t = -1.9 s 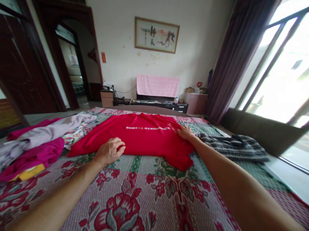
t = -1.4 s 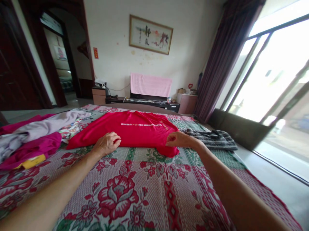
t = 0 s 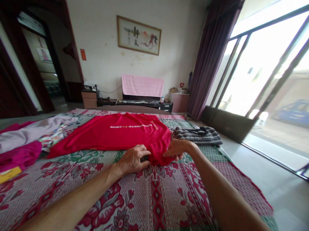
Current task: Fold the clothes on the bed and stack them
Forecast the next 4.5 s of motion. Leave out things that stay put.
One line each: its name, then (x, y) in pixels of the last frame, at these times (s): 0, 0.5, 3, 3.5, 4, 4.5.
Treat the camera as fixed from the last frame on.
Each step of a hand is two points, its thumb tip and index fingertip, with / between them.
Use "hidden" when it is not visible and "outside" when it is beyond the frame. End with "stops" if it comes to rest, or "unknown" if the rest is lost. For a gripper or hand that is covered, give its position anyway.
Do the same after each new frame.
left hand: (149, 161)/(150, 156) (146, 153)/(147, 156) (60, 137)/(59, 137) (57, 132)/(55, 133) (50, 141)/(50, 140) (64, 138)/(63, 135)
right hand: (165, 157)/(172, 159) (175, 154)/(180, 156) (134, 150)/(132, 151) (135, 148)/(133, 151) (135, 149)/(133, 153) (137, 144)/(135, 146)

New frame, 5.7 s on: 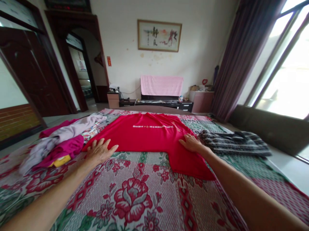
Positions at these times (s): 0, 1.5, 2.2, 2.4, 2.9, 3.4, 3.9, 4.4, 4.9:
red T-shirt with white lettering: (144, 133) (146, 133) (145, 132) (146, 130) (146, 127) stops
left hand: (116, 145)/(109, 140) (98, 150)/(106, 147) (96, 149)/(104, 146) (97, 142)/(103, 142) (107, 126)/(109, 124) (105, 139)/(111, 137) (106, 135)/(108, 135) (90, 140)/(95, 134) (93, 135)/(95, 132)

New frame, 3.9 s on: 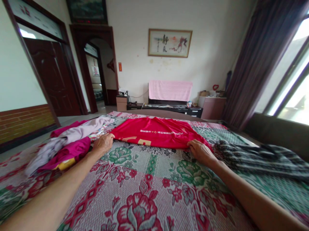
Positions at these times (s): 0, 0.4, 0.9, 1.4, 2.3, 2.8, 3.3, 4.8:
red T-shirt with white lettering: (154, 133) (154, 132) (154, 133) (154, 133) (153, 133) (151, 137) (152, 140) (150, 140)
left hand: (112, 138)/(114, 138) (96, 143)/(102, 137) (99, 138)/(101, 134) (100, 139)/(102, 138) (102, 136)/(104, 136) unknown
right hand: (190, 146)/(187, 147) (190, 146)/(187, 148) (190, 146)/(187, 148) (190, 147)/(187, 148) (192, 146)/(191, 149) (195, 152)/(194, 157) (209, 144)/(206, 149) (195, 136)/(194, 137)

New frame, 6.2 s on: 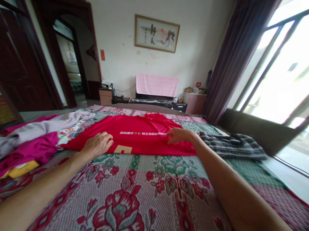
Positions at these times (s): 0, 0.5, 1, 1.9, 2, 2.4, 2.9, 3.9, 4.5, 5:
left hand: (112, 141)/(112, 140) (112, 141)/(112, 141) (112, 141)/(112, 140) (112, 141)/(112, 140) (112, 141)/(112, 140) (112, 140)/(112, 140) (112, 140)/(112, 140) (112, 141)/(112, 140) (112, 140)/(112, 140) (117, 137)/(118, 137)
right hand: (170, 141)/(166, 140) (170, 132)/(169, 136) (165, 135)/(162, 129) (160, 129)/(157, 130) (160, 129)/(156, 127) (178, 134)/(176, 134) (188, 141)/(186, 141) (189, 142)/(188, 139) (158, 147)/(154, 139) (161, 143)/(159, 136)

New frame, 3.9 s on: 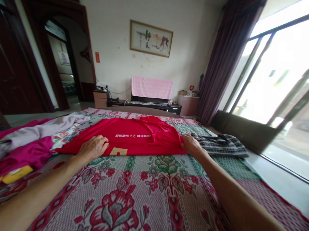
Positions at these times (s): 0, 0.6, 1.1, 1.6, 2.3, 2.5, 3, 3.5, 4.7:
left hand: (107, 143)/(108, 143) (108, 143)/(107, 143) (113, 140)/(113, 139) (142, 142)/(142, 143) (141, 140)/(141, 142) (141, 140)/(141, 142) (133, 140)/(134, 139) (83, 140)/(89, 139) (96, 143)/(95, 137)
right hand: (181, 142)/(180, 140) (152, 148)/(149, 141) (155, 144)/(153, 137) (157, 144)/(153, 141) (156, 147)/(153, 146) (155, 147)/(152, 143) (155, 146)/(152, 143) (152, 143)/(149, 142) (145, 147)/(142, 145)

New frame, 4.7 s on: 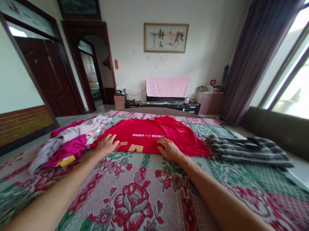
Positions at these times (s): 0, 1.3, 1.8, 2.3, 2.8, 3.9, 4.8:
red T-shirt with white lettering: (148, 135) (148, 135) (147, 134) (148, 140) (146, 142) stops
left hand: (117, 141)/(116, 136) (106, 146)/(110, 146) (102, 143)/(105, 142) (96, 152)/(101, 153) (113, 147)/(113, 143) (117, 151)/(116, 144) (116, 152)/(116, 145)
right hand: (159, 147)/(156, 144) (199, 156)/(192, 154) (200, 153)/(194, 152) (208, 163)/(201, 164) unknown

